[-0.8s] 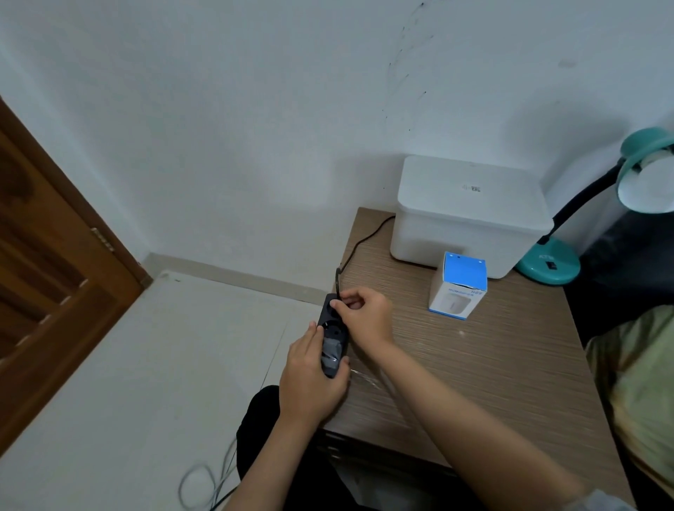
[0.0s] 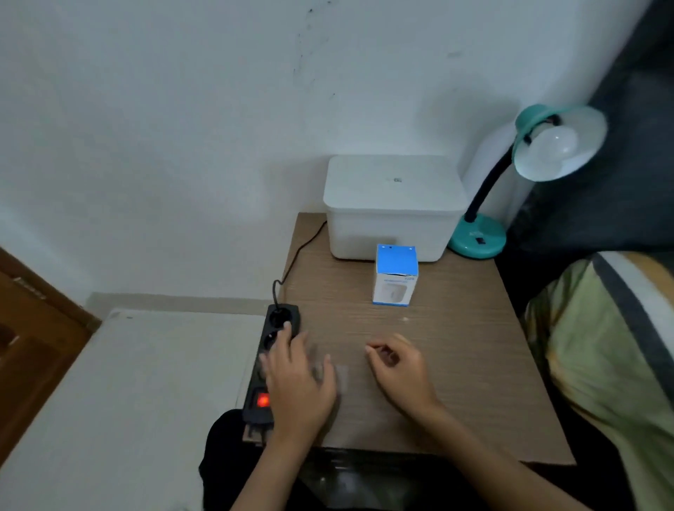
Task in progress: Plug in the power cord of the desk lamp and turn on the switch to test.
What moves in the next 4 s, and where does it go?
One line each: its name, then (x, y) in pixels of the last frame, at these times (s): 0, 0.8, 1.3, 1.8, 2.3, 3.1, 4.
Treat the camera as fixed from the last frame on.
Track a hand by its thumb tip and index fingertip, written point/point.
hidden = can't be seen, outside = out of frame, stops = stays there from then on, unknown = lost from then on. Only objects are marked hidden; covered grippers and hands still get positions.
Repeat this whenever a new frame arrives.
left hand: (329, 359)/(308, 335) (480, 289)/(464, 257) stops
right hand: (368, 349)/(367, 347) (482, 259)/(491, 239) (479, 255)/(484, 238) stops

